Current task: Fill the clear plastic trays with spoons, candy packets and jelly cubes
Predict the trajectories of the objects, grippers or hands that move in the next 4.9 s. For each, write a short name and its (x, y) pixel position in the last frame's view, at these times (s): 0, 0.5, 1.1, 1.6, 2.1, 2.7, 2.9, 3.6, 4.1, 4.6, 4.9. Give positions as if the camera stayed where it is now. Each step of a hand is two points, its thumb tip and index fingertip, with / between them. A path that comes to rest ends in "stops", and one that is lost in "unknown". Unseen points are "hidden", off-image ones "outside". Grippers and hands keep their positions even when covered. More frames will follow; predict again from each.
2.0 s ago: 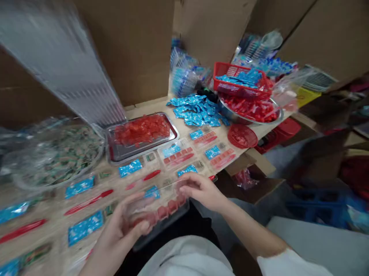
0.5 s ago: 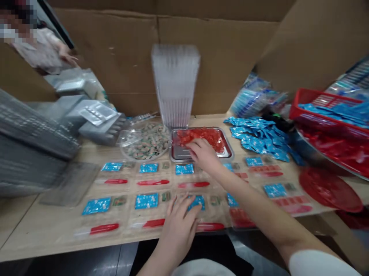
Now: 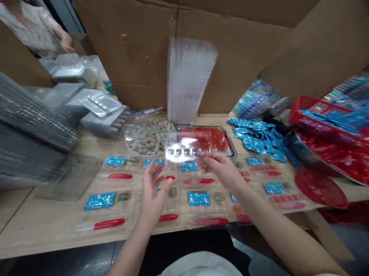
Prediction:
clear jelly insert tray: (187, 147) (208, 184) (206, 207) (211, 208) (208, 207) (208, 205) (208, 205) (207, 203) (207, 204) (212, 209) (209, 207)
red jelly cube: hidden hidden (210, 152) (214, 182) (216, 191) (215, 191) (216, 192) (215, 189) stops
red jelly cube: hidden hidden hidden hidden hidden hidden hidden (223, 153) (208, 175) (207, 198) (221, 180)
left hand: (168, 178)/(156, 162) (188, 192)/(187, 180) (214, 223)/(215, 208) (188, 224)/(193, 223) (200, 230)/(196, 217) (203, 224)/(200, 215) (204, 225)/(201, 215) (203, 222)/(203, 215) (197, 218)/(201, 214) (209, 197)/(205, 195) (204, 217)/(205, 211)
right hand: (203, 158)/(198, 155) (229, 172)/(225, 170) (210, 151)/(210, 152) (216, 185)/(216, 186) (217, 194)/(212, 190) (215, 194)/(215, 192) (218, 193)/(215, 193) (221, 155)/(218, 155) (212, 173)/(210, 172) (209, 208)/(204, 190) (220, 187)/(216, 178)

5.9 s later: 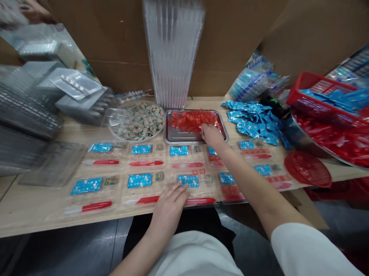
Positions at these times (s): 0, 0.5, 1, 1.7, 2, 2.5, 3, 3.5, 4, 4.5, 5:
red jelly cube: (201, 129) (187, 171) (188, 172) (188, 172) (188, 172) (188, 172) (188, 172) (188, 172) (188, 172) hidden hidden
red jelly cube: hidden hidden (195, 130) (187, 167) (189, 177) (186, 175) (186, 186) (181, 172) (181, 172) hidden hidden
red jelly cube: hidden hidden hidden hidden hidden hidden hidden hidden (189, 135) (174, 166) (173, 172)
left hand: (183, 199)/(190, 194) (184, 199)/(191, 196) (182, 198)/(191, 195) (181, 177)/(183, 169) (185, 183)/(188, 176) (185, 181)/(183, 176) (182, 187)/(185, 183) (174, 195)/(179, 190) (178, 197)/(182, 195) (177, 197)/(182, 196) (168, 186)/(168, 178)
right hand: (206, 134)/(203, 130) (188, 174)/(188, 175) (195, 133)/(195, 131) (186, 172)/(184, 165) (190, 183)/(183, 164) (189, 180)/(189, 173) (193, 189)/(189, 193) (183, 174)/(179, 171) (187, 141)/(185, 138) (179, 164)/(174, 166) (175, 173)/(168, 169)

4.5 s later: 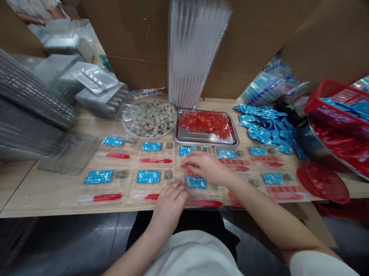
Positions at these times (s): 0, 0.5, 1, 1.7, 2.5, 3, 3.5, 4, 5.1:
clear jelly insert tray: (199, 189) (199, 191) (199, 191) (199, 191) (197, 190) (210, 170) (197, 156) (198, 162) (196, 161)
red jelly cube: hidden hidden hidden hidden hidden (227, 166) (211, 159) hidden (210, 161)
red jelly cube: hidden hidden hidden hidden hidden (216, 165) (203, 158) hidden (203, 160)
red jelly cube: hidden hidden hidden hidden hidden (209, 163) (197, 158) hidden (196, 160)
red jelly cube: hidden hidden hidden hidden hidden (199, 162) (189, 158) hidden (190, 160)
red jelly cube: (184, 166) (184, 172) (186, 175) (183, 179) (183, 169) (187, 160) hidden hidden (182, 159)
left hand: (185, 197)/(190, 196) (179, 186)/(179, 177) (185, 181)/(186, 177) (183, 176)/(182, 175) (182, 192)/(185, 190) (186, 167)/(189, 166) (185, 152)/(181, 138) (188, 167)/(192, 156) (184, 176)/(189, 169)
right hand: (189, 165)/(184, 166) (186, 174)/(180, 169) (192, 180)/(191, 170) (190, 186)/(184, 174) (189, 170)/(184, 161) (232, 173)/(227, 171) (214, 157)/(214, 150) (212, 161)/(209, 153) (224, 139)/(220, 139)

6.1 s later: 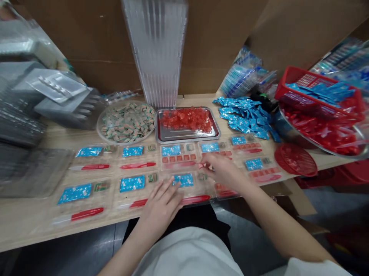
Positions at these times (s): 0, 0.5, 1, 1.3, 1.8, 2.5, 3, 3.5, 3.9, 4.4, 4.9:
red jelly cube: (202, 165) (195, 173) stops
red jelly cube: hidden hidden hidden hidden hidden hidden (182, 128) (203, 155) (227, 173) (225, 167) (223, 180)
left hand: (179, 202)/(184, 194) (174, 200)/(185, 193) (173, 199)/(184, 193) (174, 198)/(184, 192) (175, 153)/(182, 149) (173, 138)/(176, 139) (174, 133)/(177, 128) (201, 150)/(203, 150) (227, 167)/(223, 167) (227, 168)/(220, 162) (226, 179)/(222, 183)
right hand: (203, 168)/(201, 167) (197, 174)/(197, 174) (195, 172)/(195, 172) (196, 172)/(196, 174) (204, 114)/(202, 115) (191, 135)/(187, 131) (182, 132)/(178, 128) (210, 161)/(208, 158) (234, 169)/(235, 172) (308, 154)/(301, 153) (228, 187)/(221, 177)

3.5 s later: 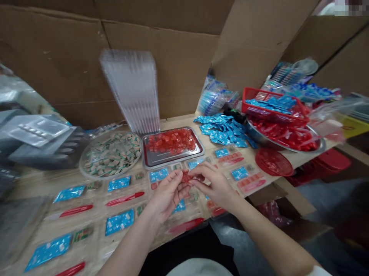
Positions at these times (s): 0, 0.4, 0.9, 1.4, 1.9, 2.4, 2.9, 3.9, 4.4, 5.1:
red jelly cube: (186, 177) (209, 191) (208, 185) (208, 198) (179, 199) (180, 196) (180, 196) (180, 196) (180, 196) (175, 197)
red jelly cube: hidden hidden hidden hidden hidden (175, 149) (171, 200) (172, 199) (173, 199) (168, 199)
red jelly cube: hidden hidden hidden hidden hidden hidden hidden (167, 199) (165, 201) (159, 201)
red jelly cube: hidden hidden hidden hidden hidden hidden hidden hidden (179, 146) (154, 197)
left hand: (183, 172)/(186, 171) (208, 184)/(207, 184) (209, 185)/(204, 180) (211, 196)/(209, 201) (171, 230)/(175, 226) (170, 229)/(175, 224) (170, 229)/(173, 228) (170, 229)/(175, 225) (169, 229)/(175, 225) (164, 228)/(170, 225)
right hand: (192, 182)/(190, 179) (214, 186)/(217, 189) (278, 157)/(274, 157) (213, 205)/(206, 196) (180, 200)/(172, 195) (177, 151)/(172, 150) (171, 204)/(172, 203) (167, 203)/(164, 202) (178, 150)/(179, 147) (163, 192)/(156, 190)

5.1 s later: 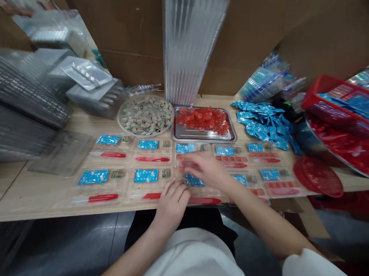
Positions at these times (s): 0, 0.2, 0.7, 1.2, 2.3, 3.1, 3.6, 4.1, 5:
clear jelly insert tray: (246, 192) (246, 192) (246, 192) (246, 192) (240, 197) hidden hidden hidden hidden
clear jelly insert tray: (193, 156) (193, 156) (193, 156) (193, 156) (193, 156) (193, 156) (193, 156) (193, 156) (196, 171)
clear jelly insert tray: (197, 186) (199, 182) (202, 168) (207, 196) (216, 208) hidden hidden hidden hidden
clear tray with spoon and candy packets: (199, 189) (199, 189) (199, 189) (199, 189) (204, 200) hidden hidden hidden hidden
clear tray with spoon and candy packets: (279, 182) (279, 182) (279, 182) (279, 182) (279, 182) (286, 184) (292, 172) (283, 152) (282, 150)
clear tray with spoon and candy packets: (193, 153) (193, 153) (193, 153) (193, 153) (193, 153) (193, 153) (193, 153) (193, 153) (194, 168)
red jelly cube: (207, 158) (207, 158) (207, 158) (207, 158) (207, 158) (207, 158) (207, 158) (207, 158) (209, 172)
red jelly cube: (201, 157) (201, 157) (201, 157) (201, 157) (201, 157) (201, 157) (201, 157) (201, 157) (202, 171)
red jelly cube: (206, 172) (206, 172) (210, 184) (213, 194) hidden hidden hidden hidden hidden
red jelly cube: (197, 172) (196, 171) (200, 184) (202, 194) hidden hidden hidden hidden hidden
red jelly cube: (188, 171) (187, 171) (190, 183) (193, 193) hidden hidden hidden hidden hidden
red jelly cube: (182, 166) (178, 171) (183, 183) (187, 193) hidden hidden hidden hidden hidden
left hand: (186, 195)/(192, 195) (184, 188)/(191, 188) (186, 160)/(179, 144) (189, 184)/(184, 168) (196, 217)/(215, 212) (277, 187)/(264, 179) unknown
right hand: (192, 165)/(186, 161) (228, 172)/(215, 156) (218, 163)/(214, 159) (223, 191)/(220, 178) (265, 201)/(259, 204) (317, 188)/(308, 195) (330, 175)/(314, 179) (300, 151)/(296, 156) (237, 202)/(233, 205)

